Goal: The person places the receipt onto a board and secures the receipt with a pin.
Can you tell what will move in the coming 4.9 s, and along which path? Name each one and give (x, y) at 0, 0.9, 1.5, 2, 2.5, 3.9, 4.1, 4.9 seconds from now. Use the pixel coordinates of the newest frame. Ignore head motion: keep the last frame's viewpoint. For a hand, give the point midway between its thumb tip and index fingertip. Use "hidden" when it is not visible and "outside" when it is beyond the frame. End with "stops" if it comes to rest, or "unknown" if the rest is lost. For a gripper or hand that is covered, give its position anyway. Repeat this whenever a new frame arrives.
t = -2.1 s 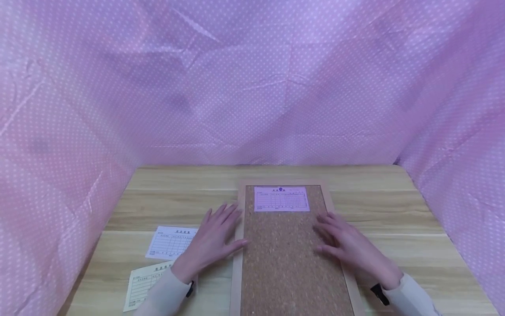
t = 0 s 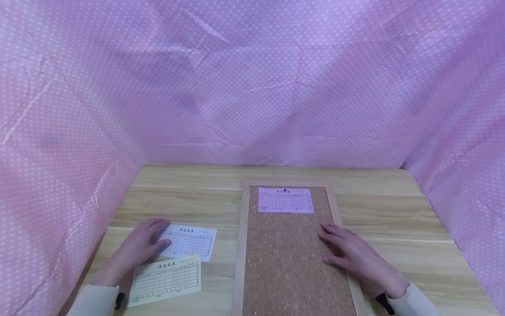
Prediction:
white paper receipt: (186, 243) (187, 242) (186, 242) (191, 232) (200, 231) (257, 238) (264, 237) (278, 236)
left hand: (166, 234) (165, 238) (165, 233) (167, 228) (176, 226) (231, 230) (237, 230) (251, 230)
right hand: (322, 249) (322, 249) (322, 250) (322, 249) (321, 250) (320, 246) (320, 241) (305, 234)

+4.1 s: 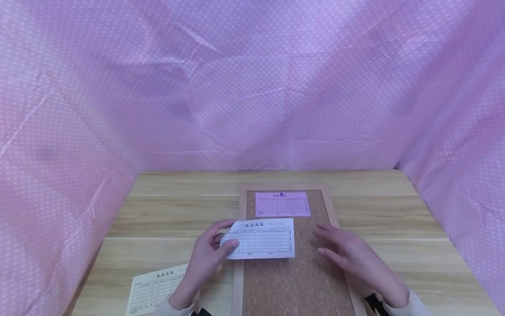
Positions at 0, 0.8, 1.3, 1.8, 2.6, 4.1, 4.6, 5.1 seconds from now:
white paper receipt: (259, 239) (272, 238) (277, 237) (280, 236) (282, 238) (285, 241) (286, 237) (284, 235)
left hand: (234, 234) (248, 234) (247, 228) (248, 227) (253, 234) (256, 236) (259, 233) (259, 232)
right hand: (317, 243) (301, 235) (304, 234) (307, 235) (311, 234) (311, 238) (311, 235) (308, 233)

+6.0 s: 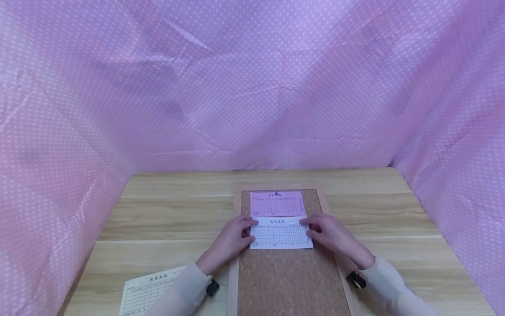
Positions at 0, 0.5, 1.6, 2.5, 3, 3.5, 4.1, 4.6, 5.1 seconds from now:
right hand: (303, 229) (303, 229) (303, 230) (303, 231) (303, 232) (305, 233) (333, 231) (356, 236) (373, 246)

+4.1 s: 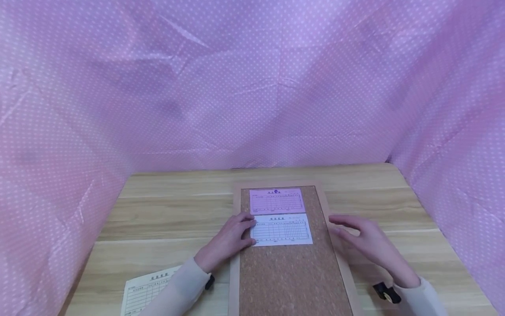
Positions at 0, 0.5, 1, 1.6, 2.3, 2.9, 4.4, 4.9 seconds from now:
small clear push pin: hidden (350, 247) (350, 247) (350, 247) (351, 247) (350, 247) (343, 237) (332, 232)
right hand: (332, 227) (355, 232) (372, 241) (363, 247) (355, 250) (352, 251) (346, 238) (334, 232)

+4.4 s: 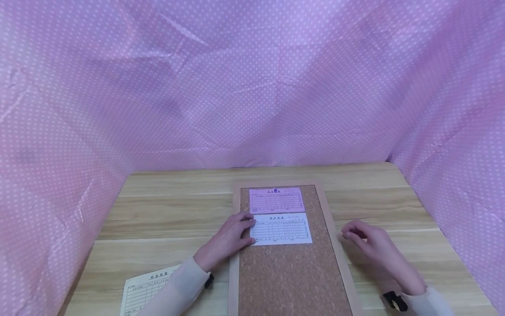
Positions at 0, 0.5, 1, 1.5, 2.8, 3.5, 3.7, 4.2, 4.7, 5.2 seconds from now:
small clear push pin: (342, 236) (331, 231) (322, 227) (311, 222) (283, 217) (278, 216) stops
right hand: (345, 237) (333, 231) (323, 228) (312, 224) (283, 218) (277, 218) stops

